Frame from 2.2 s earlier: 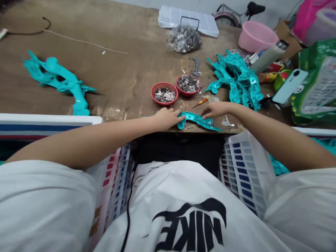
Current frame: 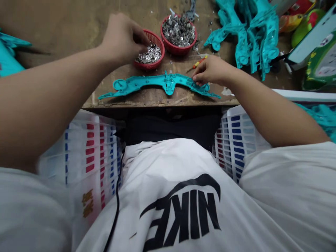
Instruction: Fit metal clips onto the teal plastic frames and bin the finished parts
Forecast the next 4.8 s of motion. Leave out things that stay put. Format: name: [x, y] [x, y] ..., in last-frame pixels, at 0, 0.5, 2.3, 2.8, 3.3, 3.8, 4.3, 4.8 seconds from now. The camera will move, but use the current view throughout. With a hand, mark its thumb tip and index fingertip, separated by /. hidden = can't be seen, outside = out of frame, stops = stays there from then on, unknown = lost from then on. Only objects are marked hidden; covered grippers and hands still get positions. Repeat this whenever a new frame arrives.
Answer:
teal plastic frame: [169, 82] [169, 82] [168, 90] [164, 92] [159, 94] stops
left hand: [150, 48]/[148, 42] [158, 44]/[150, 46] [169, 92]/[177, 88] unknown
right hand: [183, 81]/[190, 80] [186, 81]/[188, 79] [191, 75]/[193, 78] [178, 87]/[178, 84] [175, 90]/[173, 92] [175, 92]/[175, 93] [177, 93]/[175, 93] [174, 97]/[172, 94]

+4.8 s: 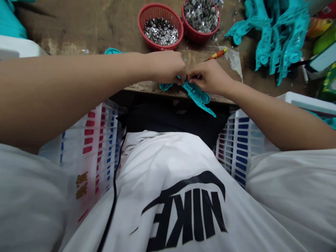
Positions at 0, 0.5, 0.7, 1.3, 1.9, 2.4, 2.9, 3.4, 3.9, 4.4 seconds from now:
teal plastic frame: [168, 83] [165, 81] [165, 81] [170, 84] [172, 83] [174, 84] [173, 84] [162, 80] stops
red and yellow screwdriver: [216, 55] [216, 55] [216, 55] [216, 55] [216, 55] [216, 55] [216, 55] [198, 73] [202, 68] [206, 61]
left hand: [176, 80]/[181, 83] [175, 80]/[179, 85] [175, 80]/[179, 84] [181, 80]/[186, 84] [178, 82]/[184, 83] [178, 82]/[185, 84] [179, 82]/[183, 83] [184, 68]/[181, 68] [178, 81]/[179, 82] [177, 79]/[185, 76]
right hand: [184, 88]/[182, 85] [183, 88]/[183, 86] [183, 88]/[182, 87] [188, 81]/[186, 80] [188, 81]/[186, 84] [185, 83]/[187, 85] [206, 60]/[201, 57] [201, 77]/[195, 78] [193, 83]/[191, 85] [196, 58]/[200, 59]

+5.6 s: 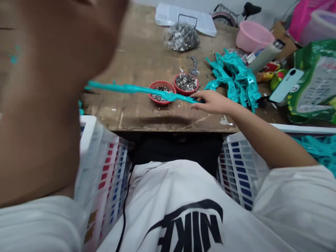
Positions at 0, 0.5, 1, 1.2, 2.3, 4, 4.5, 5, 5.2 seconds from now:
teal plastic frame: [142, 90] [180, 41] [229, 67] [232, 70] [232, 70] hidden hidden hidden hidden
teal plastic frame: [56, 79] [56, 79] [92, 61] [117, 49] [185, 117] [181, 118] [184, 115] [183, 115] [181, 115]
right hand: [185, 105]/[183, 102] [204, 71]/[203, 66] [201, 74]/[203, 55] [184, 80]/[177, 34] [192, 84]/[191, 86] unknown

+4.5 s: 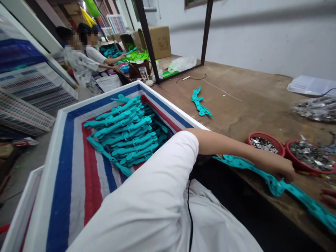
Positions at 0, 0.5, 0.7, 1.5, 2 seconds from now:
teal plastic frame: [276, 184] [274, 183] [269, 180] [269, 178] [267, 176]
left hand: [278, 177]/[271, 183] [273, 173]/[270, 182] [268, 174]/[267, 181] [269, 183]/[265, 185] [272, 181]/[266, 180]

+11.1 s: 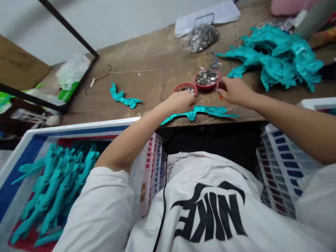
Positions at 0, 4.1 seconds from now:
left hand: [189, 106]/[191, 108] [204, 114]/[212, 112]

